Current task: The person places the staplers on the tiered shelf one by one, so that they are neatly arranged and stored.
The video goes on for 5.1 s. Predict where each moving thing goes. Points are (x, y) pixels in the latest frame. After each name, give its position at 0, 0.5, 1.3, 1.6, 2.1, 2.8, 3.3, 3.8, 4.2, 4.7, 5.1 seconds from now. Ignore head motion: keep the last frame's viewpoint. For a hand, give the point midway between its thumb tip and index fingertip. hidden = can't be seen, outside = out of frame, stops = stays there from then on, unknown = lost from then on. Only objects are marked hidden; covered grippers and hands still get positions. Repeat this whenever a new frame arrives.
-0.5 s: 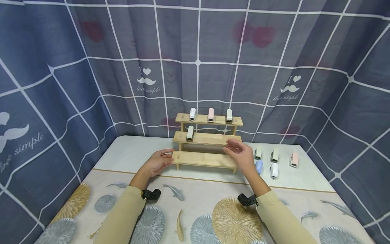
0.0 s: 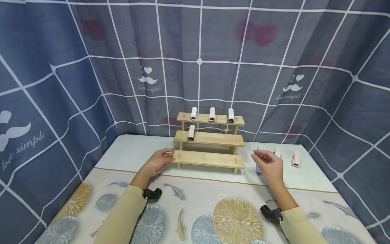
white mini stapler: (276, 171) (276, 171) (276, 169) (276, 169) (275, 169) (270, 170) (262, 164) (244, 158) (231, 152) (217, 140) (211, 136)
right hand: (254, 154) (274, 158) (273, 168) (274, 170) (275, 172) (269, 171) (261, 165) (243, 159) (229, 153) (215, 141) (209, 137)

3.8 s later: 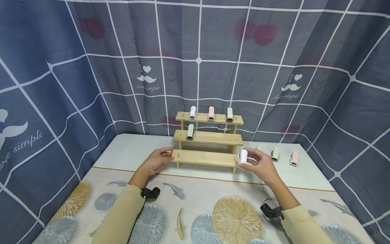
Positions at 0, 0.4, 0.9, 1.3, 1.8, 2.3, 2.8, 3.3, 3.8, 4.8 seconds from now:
white mini stapler: (243, 157) (230, 151) (216, 140) (210, 136) stops
right hand: (242, 158) (229, 152) (214, 140) (208, 136) (208, 134) (207, 133) (216, 138) (237, 151) (252, 156) (257, 167)

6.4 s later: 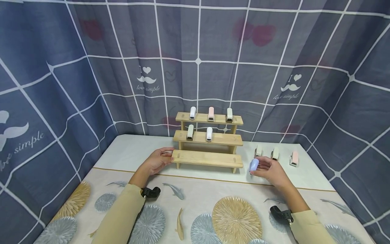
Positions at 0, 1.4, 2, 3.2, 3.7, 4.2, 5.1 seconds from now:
blue mini stapler: (254, 165) (234, 140) (230, 135) stops
right hand: (253, 166) (233, 141) (229, 137) (228, 137) (234, 137) (267, 147) (294, 153)

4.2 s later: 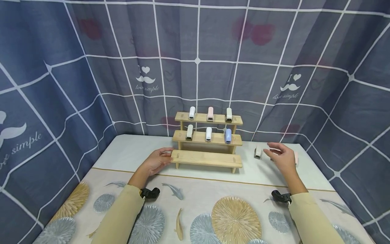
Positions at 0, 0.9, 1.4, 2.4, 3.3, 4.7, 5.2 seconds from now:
pink mini stapler: (296, 157) (296, 157) (294, 157) (293, 158) (280, 159) (244, 163) (225, 163)
right hand: (267, 147) (294, 153) (294, 157) (294, 159) (279, 160) (242, 164) (223, 163)

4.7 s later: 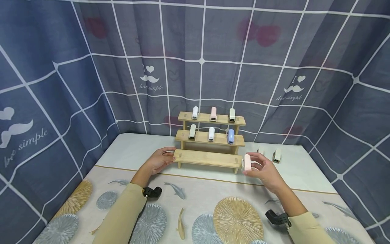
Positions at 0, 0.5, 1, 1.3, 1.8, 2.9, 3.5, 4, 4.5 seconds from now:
pink mini stapler: (247, 163) (227, 163) (208, 159) (200, 157) (191, 153) stops
right hand: (245, 165) (225, 164) (205, 160) (197, 158) (188, 155) (190, 155) (230, 162) (266, 155) (277, 152)

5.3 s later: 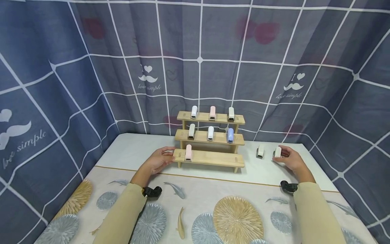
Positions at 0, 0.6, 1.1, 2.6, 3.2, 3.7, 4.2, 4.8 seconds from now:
cream mini stapler: (277, 153) (277, 154) (277, 156) (251, 164) (241, 164) (228, 160) (215, 155) (209, 152)
right hand: (277, 153) (277, 154) (276, 157) (250, 166) (239, 166) (225, 162) (213, 157) (206, 154)

